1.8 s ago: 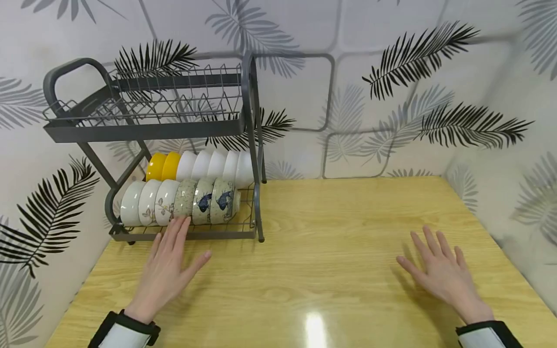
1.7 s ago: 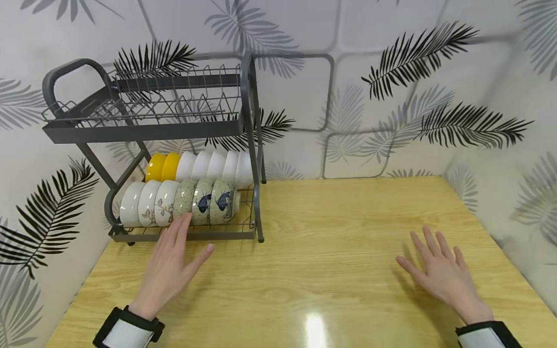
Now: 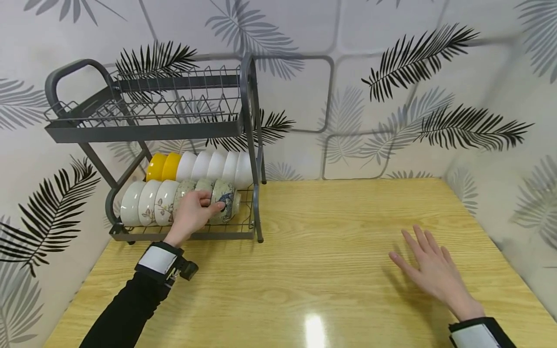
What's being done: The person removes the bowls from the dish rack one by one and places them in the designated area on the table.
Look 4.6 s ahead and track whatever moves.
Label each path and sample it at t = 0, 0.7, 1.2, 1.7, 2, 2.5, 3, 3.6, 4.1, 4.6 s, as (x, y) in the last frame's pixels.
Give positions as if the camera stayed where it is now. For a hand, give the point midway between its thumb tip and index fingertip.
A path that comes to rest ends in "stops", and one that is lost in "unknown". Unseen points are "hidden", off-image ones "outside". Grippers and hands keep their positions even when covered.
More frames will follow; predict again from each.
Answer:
speckled gray-green bowl with blue fish design: (225, 202) (227, 199) (230, 195) (246, 202) (263, 214) (287, 238) (298, 249) (308, 255) (322, 253) (343, 247)
left hand: (220, 203) (224, 204) (229, 205) (243, 218) (260, 231) (281, 255) (291, 264) (292, 263) (301, 262) (290, 256)
right hand: (389, 237) (390, 235) (390, 229) (375, 224) (362, 226) (335, 238) (319, 257) (320, 273) (331, 269) (349, 262)

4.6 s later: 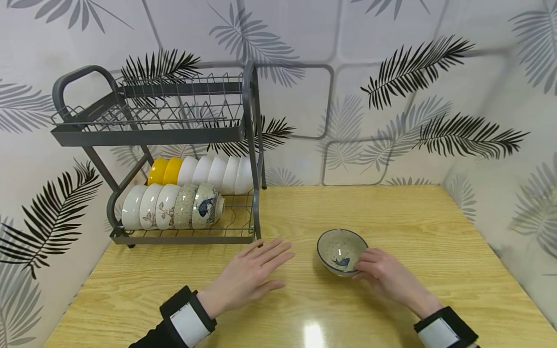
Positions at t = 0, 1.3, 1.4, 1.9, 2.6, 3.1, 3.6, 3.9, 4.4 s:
speckled gray-green bowl with blue fish design: (342, 252) (340, 225) stops
left hand: (290, 260) (271, 247) (271, 247) (266, 244) (252, 226) (231, 214) (222, 208) (216, 204) (209, 198)
right hand: (348, 268) (345, 241) (344, 240) (341, 233) (365, 212) (366, 205) stops

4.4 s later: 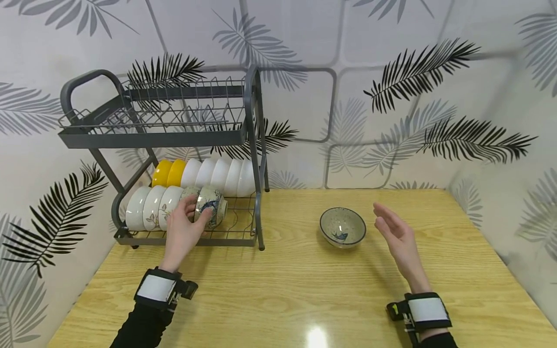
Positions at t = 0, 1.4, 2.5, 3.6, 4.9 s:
speckled gray-green bowl with blue fish design: (211, 207) (214, 207) (233, 205) (293, 233) (314, 242)
left hand: (211, 200) (215, 202) (232, 210) (292, 244) (305, 254)
right hand: (370, 209) (369, 210) (364, 208) (326, 230) (319, 261)

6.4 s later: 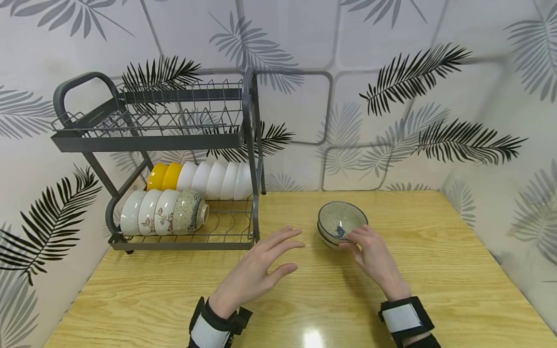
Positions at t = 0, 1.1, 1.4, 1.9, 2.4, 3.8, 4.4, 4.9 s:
left hand: (300, 250) (299, 249) (296, 247) (275, 233) (244, 216) (190, 215) stops

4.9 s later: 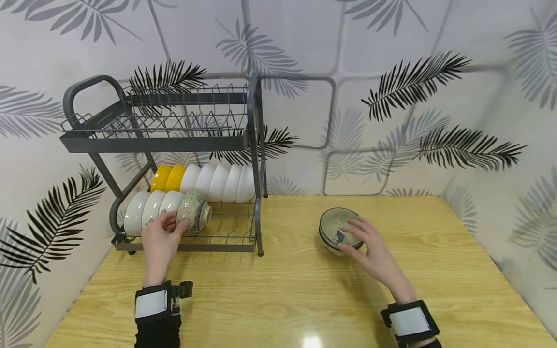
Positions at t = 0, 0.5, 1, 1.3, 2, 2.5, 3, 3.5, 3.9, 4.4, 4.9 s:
speckled gray-green bowl with blue fish design: (193, 212) (194, 212) (200, 210) (201, 210) (207, 209) (216, 200) (226, 195) (241, 192) (252, 196) (268, 201) (286, 210)
left hand: (192, 212) (195, 211) (204, 208) (202, 207) (209, 209) (216, 206) (226, 206) (240, 211) (251, 214) (268, 221) (285, 230)
right hand: (337, 233) (337, 232) (338, 232) (338, 232) (340, 231) (339, 230) (339, 226) (342, 222) (339, 225) (334, 227) (329, 230)

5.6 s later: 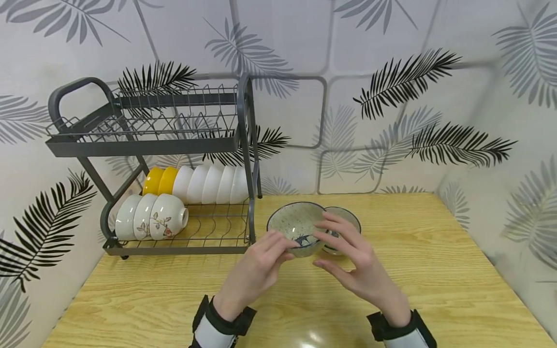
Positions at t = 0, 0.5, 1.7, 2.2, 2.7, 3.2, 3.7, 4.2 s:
speckled gray-green bowl with blue fish design: (298, 228) (308, 238) (328, 224) (334, 220) (335, 220) (336, 222) stops
left hand: (296, 246) (304, 255) (303, 239) stops
right hand: (312, 243) (312, 260) (325, 244) (331, 240) stops

